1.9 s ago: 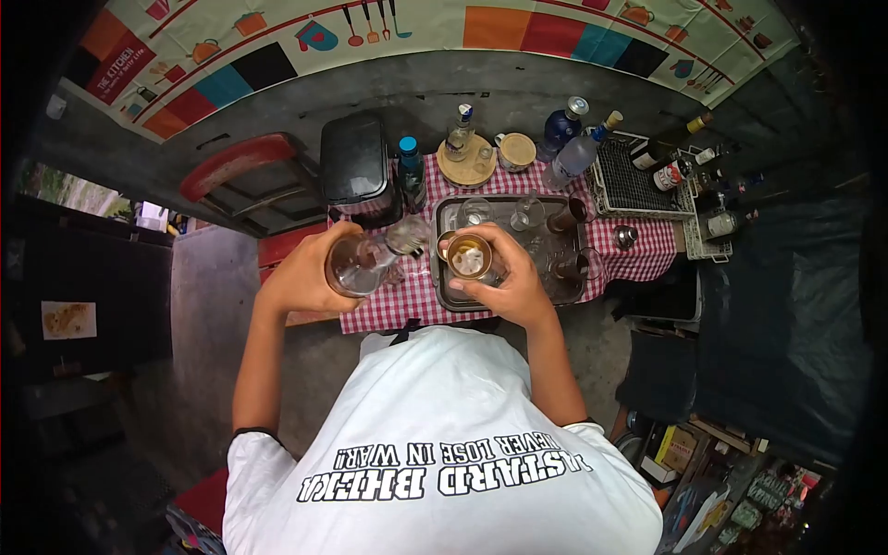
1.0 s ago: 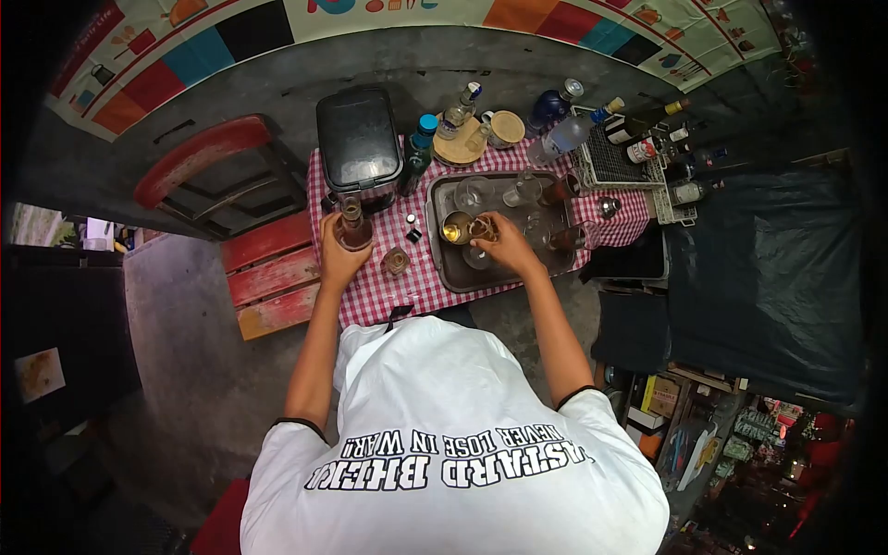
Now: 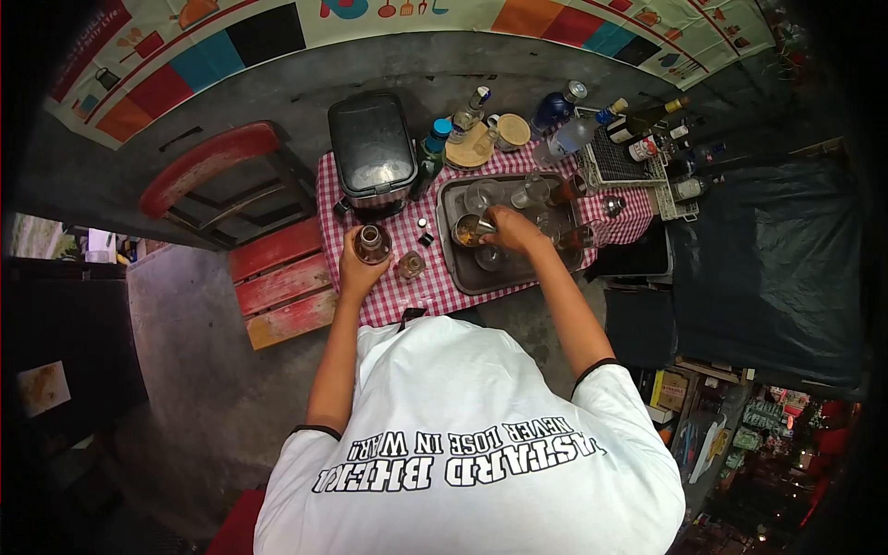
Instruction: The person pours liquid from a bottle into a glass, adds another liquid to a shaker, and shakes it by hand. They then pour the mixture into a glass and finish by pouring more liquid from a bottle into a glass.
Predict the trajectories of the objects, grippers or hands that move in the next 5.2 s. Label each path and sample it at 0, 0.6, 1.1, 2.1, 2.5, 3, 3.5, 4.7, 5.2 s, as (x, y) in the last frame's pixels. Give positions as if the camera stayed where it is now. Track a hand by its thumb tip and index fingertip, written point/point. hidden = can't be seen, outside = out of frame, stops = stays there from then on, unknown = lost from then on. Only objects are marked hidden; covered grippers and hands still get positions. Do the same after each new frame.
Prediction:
clear liquor bottle with amber liquid: (370, 243) (368, 245) (351, 254) (568, 259) (581, 258) (594, 259) (592, 258) (580, 254) (553, 251)
small clear measuring glass: (486, 225) (492, 228) (521, 227) (607, 235) (622, 242) (623, 246) (617, 244) (603, 243) (582, 241)
left hand: (393, 255)/(360, 226) (391, 256)/(363, 227) (380, 271)/(344, 238) (569, 296)/(554, 241) (582, 298)/(563, 252) (587, 297)/(574, 252) (583, 294)/(570, 251) (566, 296)/(556, 250) (534, 298)/(524, 248)
right hand: (483, 242)/(488, 219) (482, 243)/(485, 219) (510, 239)/(511, 210) (603, 257)/(600, 217) (619, 261)/(617, 224) (621, 264)/(619, 228) (614, 264)/(611, 228) (599, 265)/(597, 227) (577, 263)/(574, 224)

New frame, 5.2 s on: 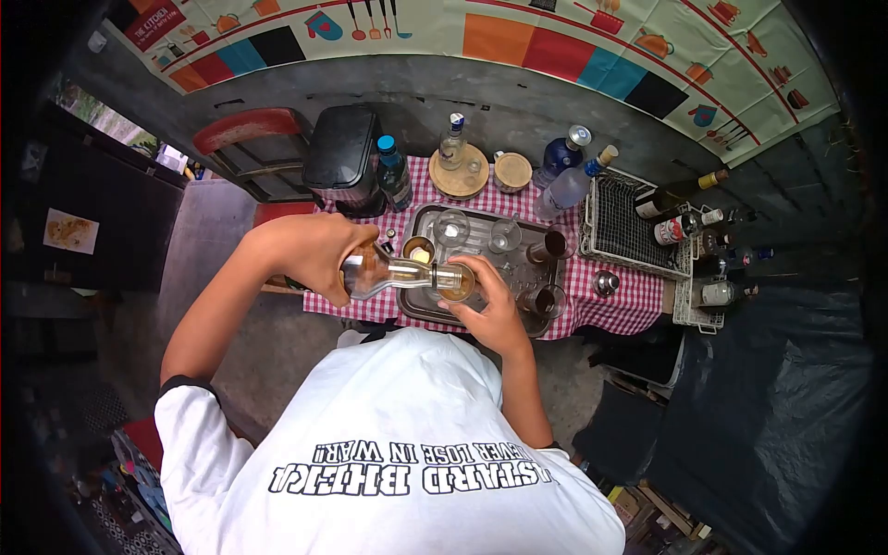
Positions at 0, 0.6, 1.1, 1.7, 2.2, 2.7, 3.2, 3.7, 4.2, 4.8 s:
clear liquor bottle with amber liquid: (388, 273) (336, 253) (303, 246) (281, 250) (274, 251) (281, 228) (316, 222) (323, 230) stops
small clear measuring glass: (458, 283) (405, 265) (364, 259) (343, 261) (335, 262) (373, 259) (425, 259) (428, 249) stops
left hand: (337, 303)/(354, 257) (288, 280)/(309, 238) (260, 266)/(278, 231) (242, 270)/(258, 235) (238, 274)/(254, 235) (287, 260)/(287, 212) (327, 242)/(315, 211) (336, 244)/(319, 214) stops
right hand: (444, 305)/(450, 261) (390, 285)/(400, 243) (349, 278)/(361, 238) (330, 282)/(338, 242) (321, 283)/(331, 241) (355, 277)/(371, 238) (410, 270)/(426, 247) (418, 263)/(430, 237) stops

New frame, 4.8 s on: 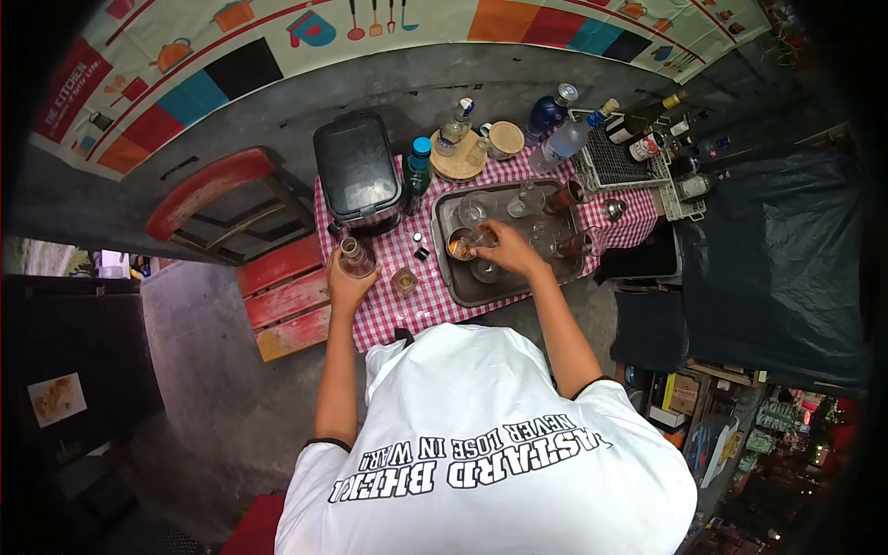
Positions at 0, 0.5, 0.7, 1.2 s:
clear liquor bottle with amber liquid: (355, 259) (342, 303) (414, 286) (524, 258)
small clear measuring glass: (481, 239) (499, 223) (517, 217) (587, 231)
left hand: (377, 271)/(351, 249) (379, 309)/(328, 275) (451, 307)/(402, 255) (531, 296)/(514, 245)
right hand: (473, 253)/(480, 226) (491, 241)/(487, 209) (513, 243)/(503, 202) (587, 257)/(579, 210)

